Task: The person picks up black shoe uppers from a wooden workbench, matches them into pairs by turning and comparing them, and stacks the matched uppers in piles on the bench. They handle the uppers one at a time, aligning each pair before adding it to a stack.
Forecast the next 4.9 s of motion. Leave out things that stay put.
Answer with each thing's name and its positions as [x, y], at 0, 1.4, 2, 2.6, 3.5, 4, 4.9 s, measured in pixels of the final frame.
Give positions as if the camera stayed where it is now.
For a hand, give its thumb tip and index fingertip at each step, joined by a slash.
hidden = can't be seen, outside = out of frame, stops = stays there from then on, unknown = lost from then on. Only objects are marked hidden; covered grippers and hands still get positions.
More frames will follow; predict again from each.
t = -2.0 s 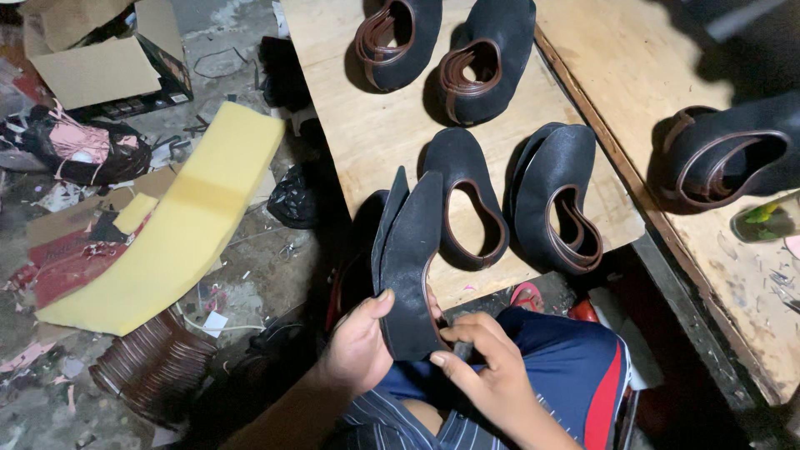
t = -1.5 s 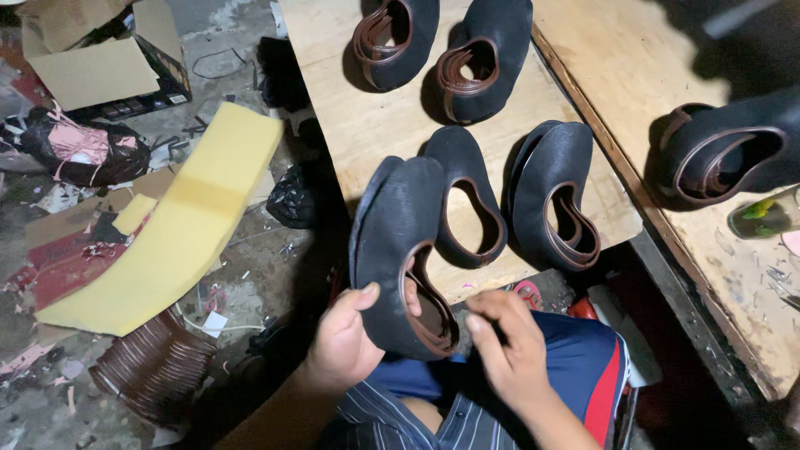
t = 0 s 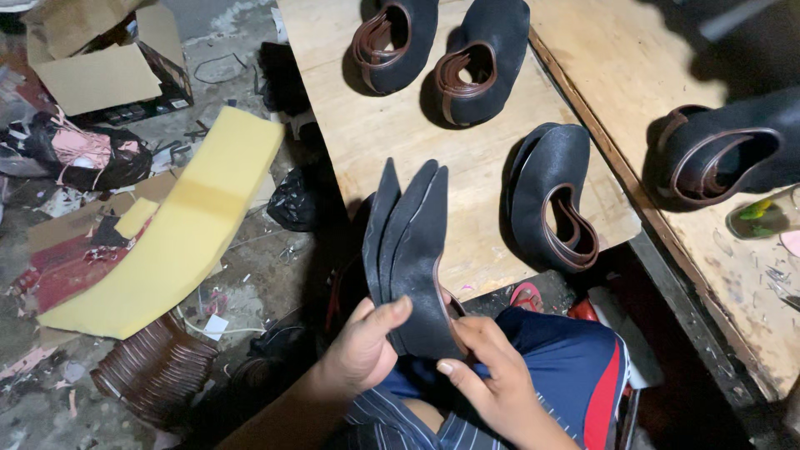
stack of black shoe uppers: [410, 262] [455, 195] stops
stack of black shoe uppers: [551, 196] [557, 195] [440, 262] [597, 174] [551, 182] stops
black shoe upper with brown trim: [354, 250] [354, 250] [354, 250] [382, 263] [428, 249] [625, 184] [552, 180]
left hand: [403, 300]/[431, 289] [385, 294]/[401, 280] [432, 319]/[465, 305] [362, 292]/[340, 256] [383, 323]/[347, 256] [345, 285]/[340, 265] [354, 293]/[340, 272]
right hand: [442, 370]/[447, 326] [532, 257]/[555, 229] [476, 353]/[495, 318] [554, 266]/[574, 234] [400, 386]/[405, 336] [564, 307]/[582, 293] [545, 269]/[558, 238]

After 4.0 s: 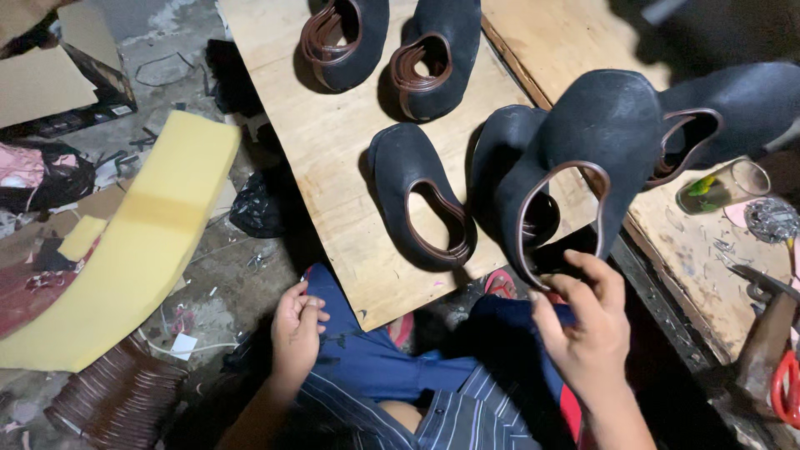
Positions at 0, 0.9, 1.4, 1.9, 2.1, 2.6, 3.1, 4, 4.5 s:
stack of black shoe uppers: [419, 196] [419, 196] [419, 196] [419, 196] [419, 196] [419, 196] [441, 175] [539, 84] [527, 69]
stack of black shoe uppers: [506, 169] [506, 169] [515, 177] [556, 65] [539, 87] [538, 86] [538, 86] hidden hidden
black shoe upper with brown trim: [581, 175] [514, 171] hidden hidden hidden hidden hidden hidden hidden
left hand: [317, 291]/[310, 270] [327, 298]/[311, 278] [328, 302]/[313, 281] [324, 297]/[311, 276] [322, 288]/[309, 270] [329, 287]/[319, 271] [333, 290]/[323, 273] [334, 293]/[326, 280] [334, 294]/[325, 280]
right hand: [534, 295]/[550, 279] [514, 257]/[525, 225] [497, 263]/[516, 217] [512, 160]/[531, 130] [494, 170]/[515, 122] [442, 288]/[463, 248] [452, 257]/[469, 236] [500, 158]/[525, 118] [495, 128]/[515, 93]

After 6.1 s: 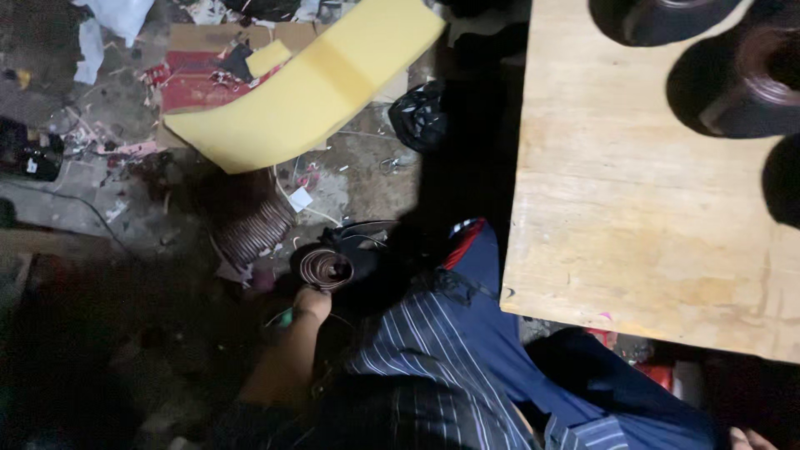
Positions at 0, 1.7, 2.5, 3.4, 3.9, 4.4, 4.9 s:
bundle of black shoe uppers: [344, 265] [315, 155] [538, 299] [539, 288] [525, 276] [521, 276] [517, 284]
black shoe upper with brown heel strip: hidden [209, 177] [766, 295] [675, 338] [585, 319] [586, 331] [588, 323]
black tie strip: hidden hidden [631, 250] [586, 284] [577, 273] [600, 296] [524, 249]
left hand: [338, 274]/[324, 271] [209, 210]/[227, 215] [517, 285]/[516, 267] [568, 285]/[582, 277] [565, 281]/[557, 283] [547, 278]/[558, 270] [505, 218]/[512, 226]

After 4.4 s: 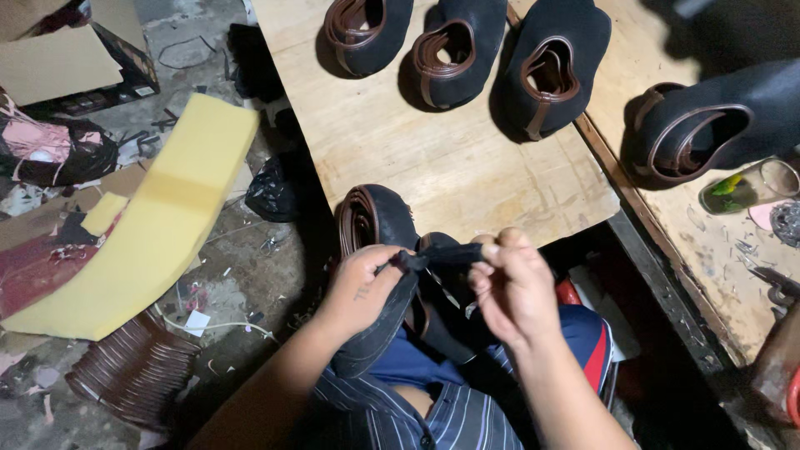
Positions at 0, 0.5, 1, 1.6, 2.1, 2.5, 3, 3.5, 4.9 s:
bundle of black shoe uppers: [375, 275] [382, 282] [382, 282] [383, 257] [387, 244] stops
black shoe upper with brown heel strip: [448, 288] [445, 281] [514, 291] [484, 291] [539, 294] [483, 298] [633, 324] [729, 279] [425, 296]
black tie strip: [438, 256] [387, 253] [411, 265] [435, 254] [420, 268] [438, 353] [513, 265] [449, 231] [449, 231]
left hand: [397, 265]/[404, 254] [348, 238]/[357, 241] [330, 241]/[334, 250] [423, 302]/[440, 263] [352, 254]/[356, 245] [428, 386]/[442, 365] [425, 310]/[435, 266] [422, 350]/[430, 332] [392, 283]/[409, 288]
right hand: [502, 247]/[514, 245] [431, 292]/[468, 231] [519, 300]/[540, 255] [490, 322]/[510, 262] [554, 305]/[577, 261] [486, 307]/[512, 271] [628, 280]/[609, 259] [725, 322]/[742, 303] [482, 332]/[446, 298]

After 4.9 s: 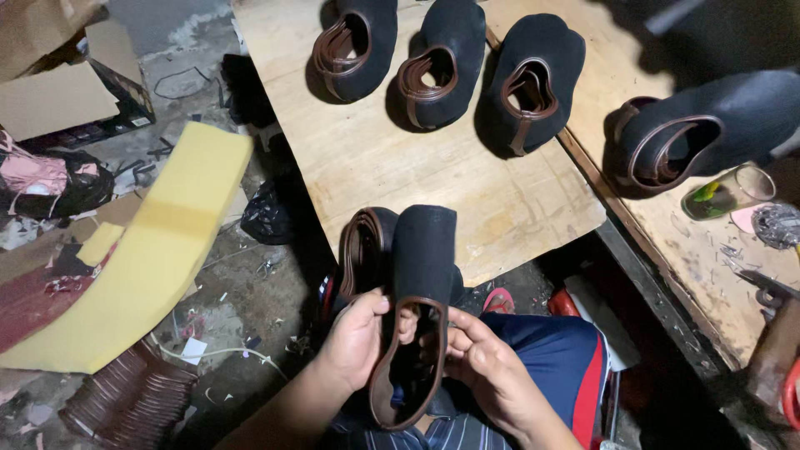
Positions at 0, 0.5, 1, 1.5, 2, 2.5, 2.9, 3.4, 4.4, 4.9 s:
black shoe upper with brown heel strip: [419, 312] [426, 317] [424, 324] [487, 296] [460, 284] [437, 267] [524, 246] [429, 295] [450, 310] [439, 309]
left hand: [386, 301]/[403, 305] [370, 300]/[388, 288] [364, 308]/[385, 290] [410, 332]/[433, 299] [411, 324]/[428, 290] [396, 316]/[422, 285] [408, 352]/[430, 325] [411, 310]/[426, 270] [395, 322]/[409, 307] [374, 303]/[381, 284]
right hand: [477, 346]/[441, 314] [465, 347]/[457, 328] [462, 344]/[456, 329] [486, 339]/[484, 302] [451, 379]/[443, 306] [487, 340]/[480, 300] [587, 293]/[577, 270] [525, 301]/[489, 292] [508, 369]/[538, 291] [493, 377]/[529, 312]

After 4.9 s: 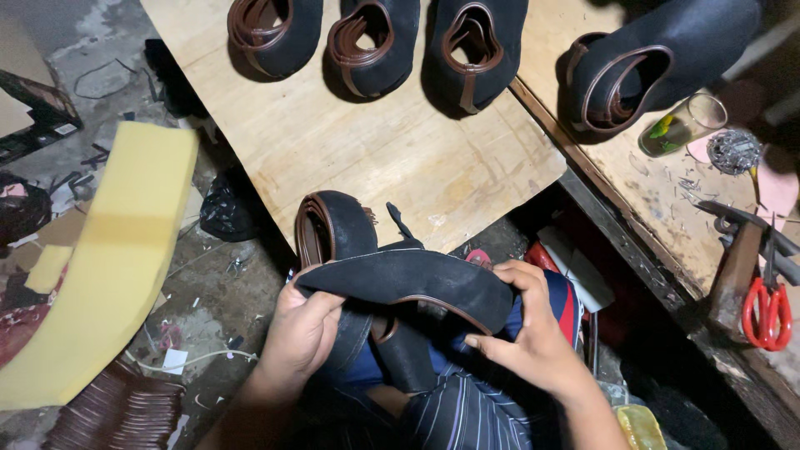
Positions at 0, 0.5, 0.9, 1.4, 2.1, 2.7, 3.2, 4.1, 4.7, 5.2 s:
black shoe upper with brown heel strip: [410, 285] [412, 276] [412, 270] [424, 287] [421, 272] [399, 259] [402, 257] [390, 255] [434, 293] [392, 247]
left hand: [343, 289]/[346, 269] [344, 286]/[348, 263] [343, 283]/[346, 253] [351, 271]/[338, 215] [386, 289]/[408, 261] [377, 265]/[397, 255] [369, 260]/[390, 248] [353, 262]/[356, 239] [390, 273]/[398, 254] [379, 301]/[382, 271]
right hand: [471, 343]/[499, 274] [480, 333]/[512, 264] [492, 320]/[532, 261] [527, 270]/[487, 272] [514, 276]/[468, 284] [474, 314]/[439, 293] [469, 344]/[439, 297] [447, 348]/[484, 274] [513, 295]/[475, 286] [469, 313]/[468, 259]

